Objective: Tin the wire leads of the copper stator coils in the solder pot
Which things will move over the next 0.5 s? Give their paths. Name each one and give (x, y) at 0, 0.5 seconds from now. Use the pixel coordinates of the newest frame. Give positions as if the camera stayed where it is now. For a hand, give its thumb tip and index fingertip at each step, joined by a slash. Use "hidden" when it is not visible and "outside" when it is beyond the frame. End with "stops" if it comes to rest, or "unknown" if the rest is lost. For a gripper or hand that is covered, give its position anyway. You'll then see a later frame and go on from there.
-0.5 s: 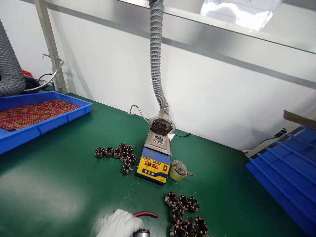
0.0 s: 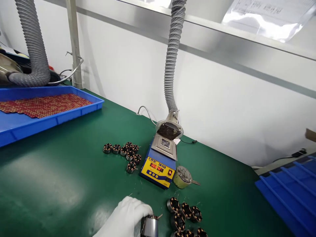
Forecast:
copper-wound stator coil: (150, 226) (165, 223)
left hand: outside/(150, 218) (156, 235)/(169, 211)

